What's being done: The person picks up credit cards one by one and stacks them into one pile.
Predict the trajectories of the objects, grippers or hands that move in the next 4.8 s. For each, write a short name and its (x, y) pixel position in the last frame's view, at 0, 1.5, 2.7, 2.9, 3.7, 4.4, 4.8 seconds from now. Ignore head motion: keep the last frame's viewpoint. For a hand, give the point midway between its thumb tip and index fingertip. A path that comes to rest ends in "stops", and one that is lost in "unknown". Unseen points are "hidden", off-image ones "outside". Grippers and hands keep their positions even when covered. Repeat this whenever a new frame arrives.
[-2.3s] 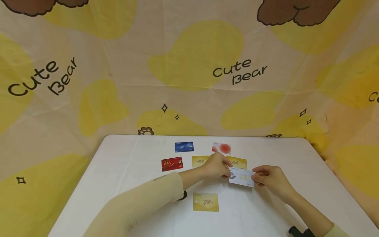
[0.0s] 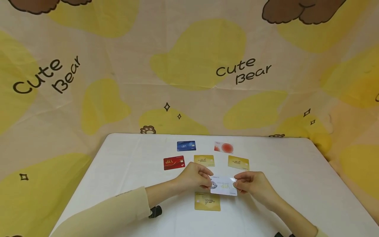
silver VIP card: (224, 186) (211, 198) (209, 201) stops
left hand: (211, 181) (199, 194) (196, 198) (196, 198) (195, 198) stops
right hand: (232, 183) (218, 195) (215, 200) (215, 199) (215, 200) (215, 200) (218, 193)

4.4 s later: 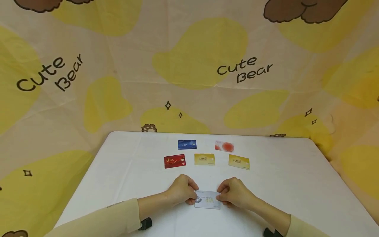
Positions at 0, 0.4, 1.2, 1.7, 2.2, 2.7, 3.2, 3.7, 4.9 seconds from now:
left hand: (196, 196) (194, 193) (173, 168) (163, 157) (159, 150) (156, 149) (158, 153) (162, 158) (163, 164)
right hand: (216, 198) (218, 191) (210, 172) (203, 164) (196, 157) (191, 155) (184, 154) (180, 155) (179, 162)

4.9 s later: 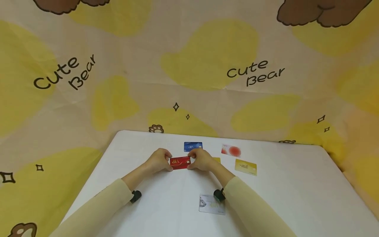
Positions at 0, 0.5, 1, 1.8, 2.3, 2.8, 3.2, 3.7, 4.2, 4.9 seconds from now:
red VIP card: (180, 163) (180, 162) (180, 162) (182, 159) (185, 158) (190, 161) (193, 165) (197, 169) (202, 174) (209, 186)
left hand: (170, 164) (170, 164) (168, 163) (169, 158) (173, 158) (177, 159) (180, 162) (185, 167) (189, 171) (196, 182)
right hand: (185, 163) (185, 162) (186, 161) (189, 155) (192, 155) (197, 159) (201, 162) (206, 168) (211, 171) (217, 182)

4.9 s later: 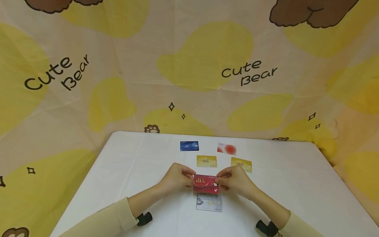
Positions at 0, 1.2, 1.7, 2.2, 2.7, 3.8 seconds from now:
red VIP card: (205, 184) (210, 198) (209, 201) stops
left hand: (193, 181) (198, 194) (197, 196) (197, 197) (197, 197) (196, 189)
right hand: (213, 181) (218, 195) (217, 198) (216, 199) (216, 200) (218, 193)

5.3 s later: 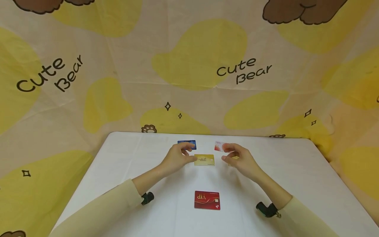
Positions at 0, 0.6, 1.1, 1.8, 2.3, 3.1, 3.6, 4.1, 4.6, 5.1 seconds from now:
left hand: (194, 153) (194, 151) (195, 152) (196, 158) (195, 160) (194, 160) (195, 160) (194, 160) (193, 161) (195, 163)
right hand: (221, 153) (219, 149) (215, 152) (211, 158) (210, 160) (210, 160) (211, 160) (212, 159) (212, 160) (214, 162)

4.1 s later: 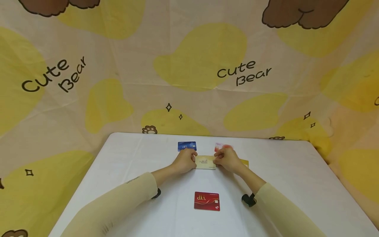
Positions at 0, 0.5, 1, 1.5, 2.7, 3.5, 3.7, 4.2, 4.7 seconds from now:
gold card: (205, 162) (205, 163) (207, 165) (207, 167) (209, 178) (209, 189) (209, 192) (208, 196) (207, 199)
left hand: (194, 161) (193, 161) (195, 164) (195, 165) (197, 175) (197, 185) (197, 188) (197, 193) (196, 196)
right hand: (212, 160) (212, 161) (214, 163) (215, 166) (217, 177) (218, 187) (217, 190) (216, 193) (215, 196)

